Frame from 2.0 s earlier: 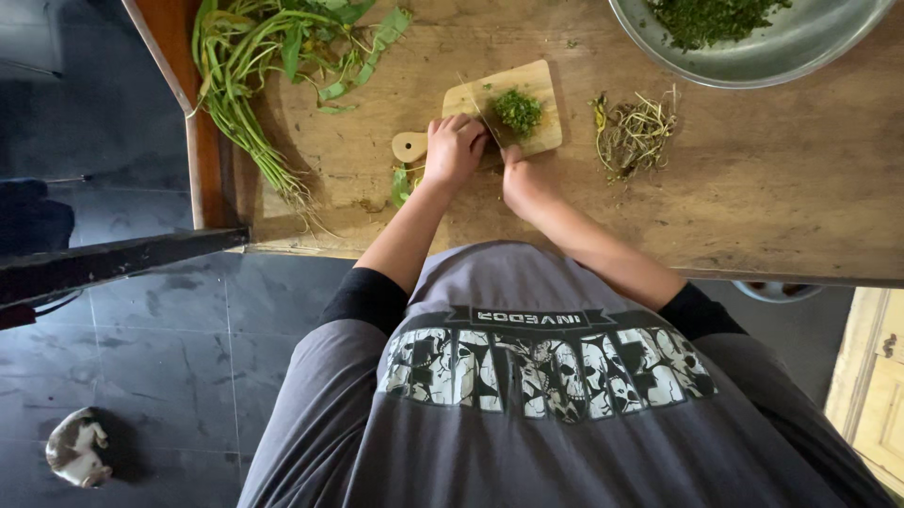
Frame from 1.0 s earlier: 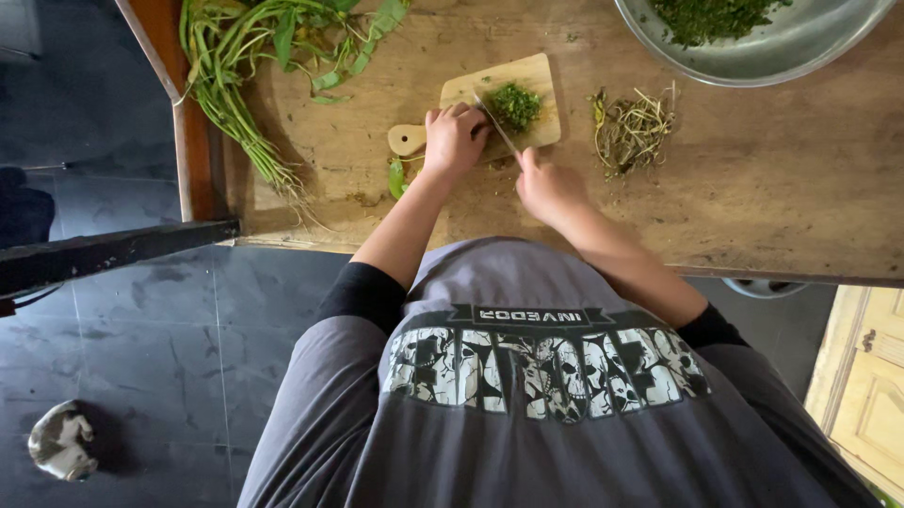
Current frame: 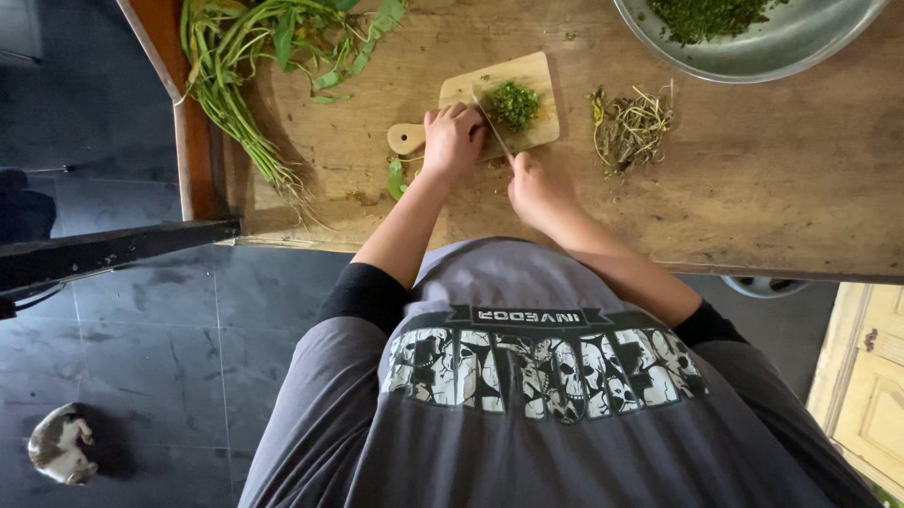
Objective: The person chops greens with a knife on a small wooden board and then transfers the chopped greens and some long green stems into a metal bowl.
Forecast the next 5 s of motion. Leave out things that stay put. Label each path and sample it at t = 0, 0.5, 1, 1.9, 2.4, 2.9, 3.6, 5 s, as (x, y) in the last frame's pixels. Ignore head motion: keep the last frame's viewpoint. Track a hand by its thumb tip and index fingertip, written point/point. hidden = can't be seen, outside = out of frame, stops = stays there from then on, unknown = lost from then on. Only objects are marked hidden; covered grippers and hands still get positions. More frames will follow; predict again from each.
right hand: (514, 176)/(522, 168) (507, 148)/(510, 147) (518, 184)/(526, 170) (520, 178)/(531, 162) (510, 165)/(517, 164) (523, 178)/(531, 151) (514, 171)/(519, 167) (523, 177)/(530, 150)

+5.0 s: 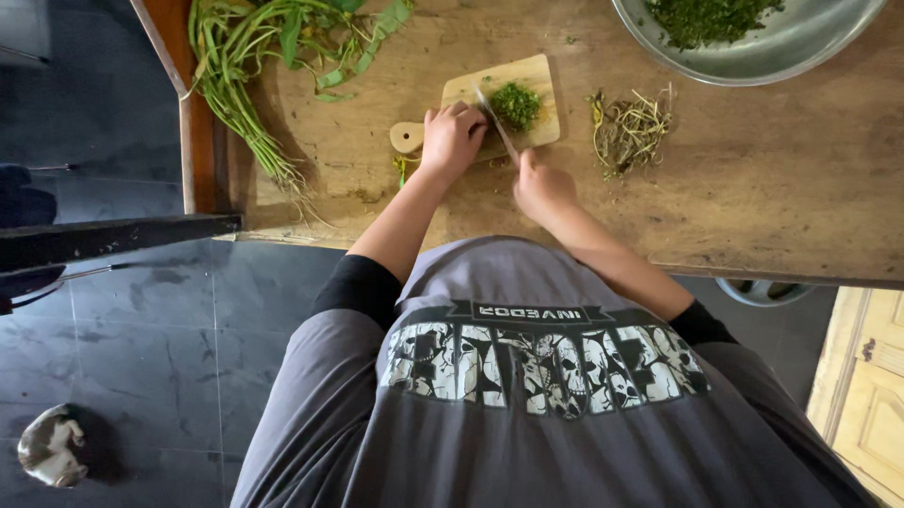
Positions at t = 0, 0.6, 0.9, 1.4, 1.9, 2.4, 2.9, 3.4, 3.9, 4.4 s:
right hand: (522, 176)/(529, 150) (519, 180)/(524, 164) (519, 173)/(519, 157) (518, 185)/(528, 169) (518, 177)/(520, 167) (525, 181)/(535, 161) (520, 179)/(523, 177) (524, 178)/(530, 163) (519, 179)/(525, 176) (517, 170)/(521, 158)

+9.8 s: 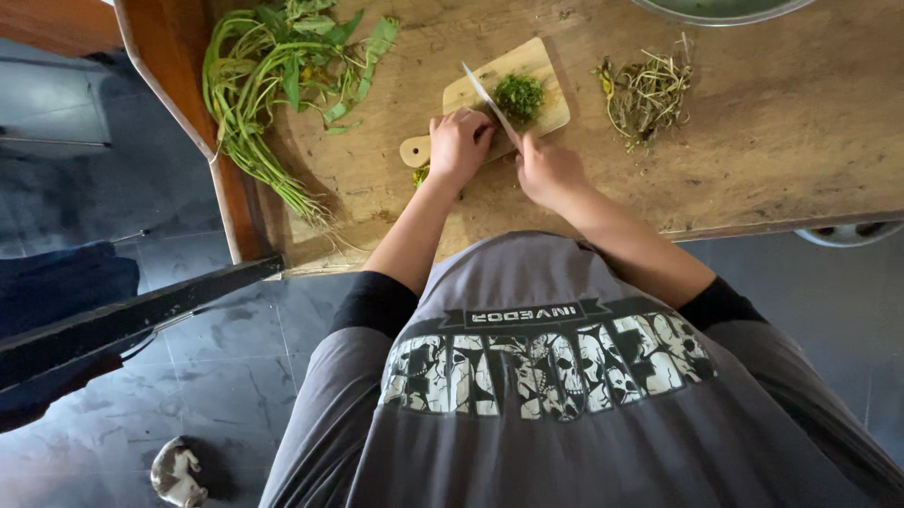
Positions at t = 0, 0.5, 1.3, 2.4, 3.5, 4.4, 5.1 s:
kitchen knife: (500, 116) (496, 126) (508, 139) (503, 130) (504, 130) (501, 128) (504, 118)
right hand: (520, 158)/(529, 143) (517, 151)/(524, 153) (531, 177)/(543, 166) (527, 171)/(538, 159) (534, 173)/(544, 163) (526, 171)/(536, 160) (539, 155)/(538, 138)

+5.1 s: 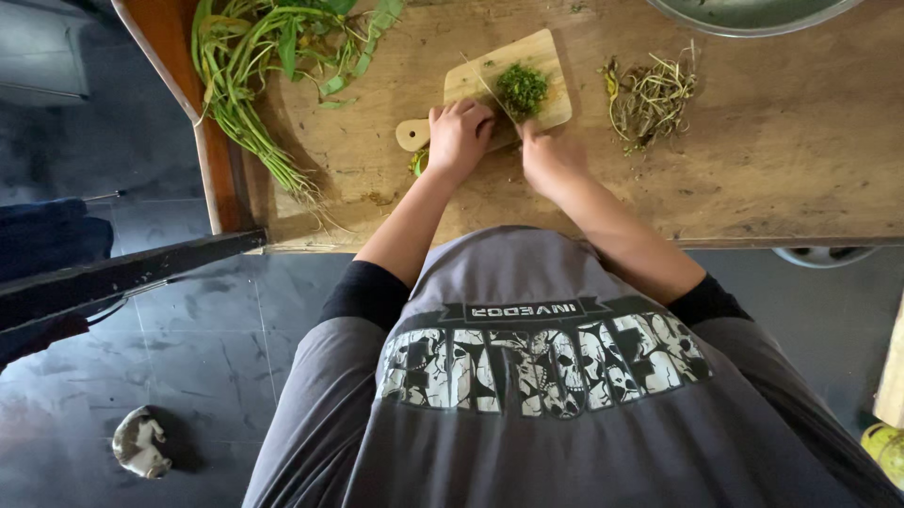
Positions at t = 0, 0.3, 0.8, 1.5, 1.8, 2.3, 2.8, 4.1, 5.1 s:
kitchen knife: (504, 109) (501, 117) (493, 112) (501, 125) (489, 109) (501, 119) (486, 99) (498, 102) (488, 111)
right hand: (536, 151)/(537, 133) (522, 163)/(533, 151) (512, 139)/(520, 139) (528, 167)/(532, 145) (518, 147)/(525, 142) (525, 166)/(536, 148) (519, 135)/(521, 135) (523, 150)/(533, 135) (505, 144)/(512, 139)

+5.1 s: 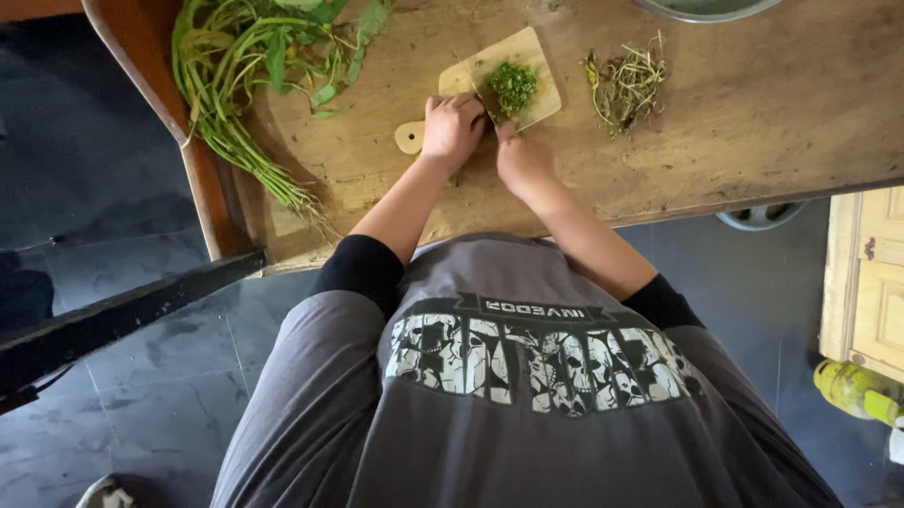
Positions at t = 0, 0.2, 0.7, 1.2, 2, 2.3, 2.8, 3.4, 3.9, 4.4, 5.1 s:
kitchen knife: (484, 109) (485, 104) (498, 127) (493, 116) (492, 115) (501, 116) (505, 128) (511, 114) (504, 125) (501, 103) (497, 115)
left hand: (480, 122)/(479, 115) (481, 123)/(482, 117) (480, 125)/(478, 118) (485, 123)/(483, 119) (485, 127)/(487, 120) (489, 121)/(491, 115) (489, 122)/(487, 115) (493, 123)/(493, 117) (490, 124)/(488, 115) (498, 123)/(499, 116) (494, 127)/(495, 117)
right hand: (505, 139)/(509, 133) (509, 148)/(515, 134) (520, 174)/(529, 154) (528, 160)/(528, 149) (526, 156)/(524, 139) (536, 157)/(534, 137) (537, 164)/(536, 141) (541, 156)/(542, 127) (546, 166)/(539, 140) (531, 145)/(536, 130) (522, 141)/(525, 137)

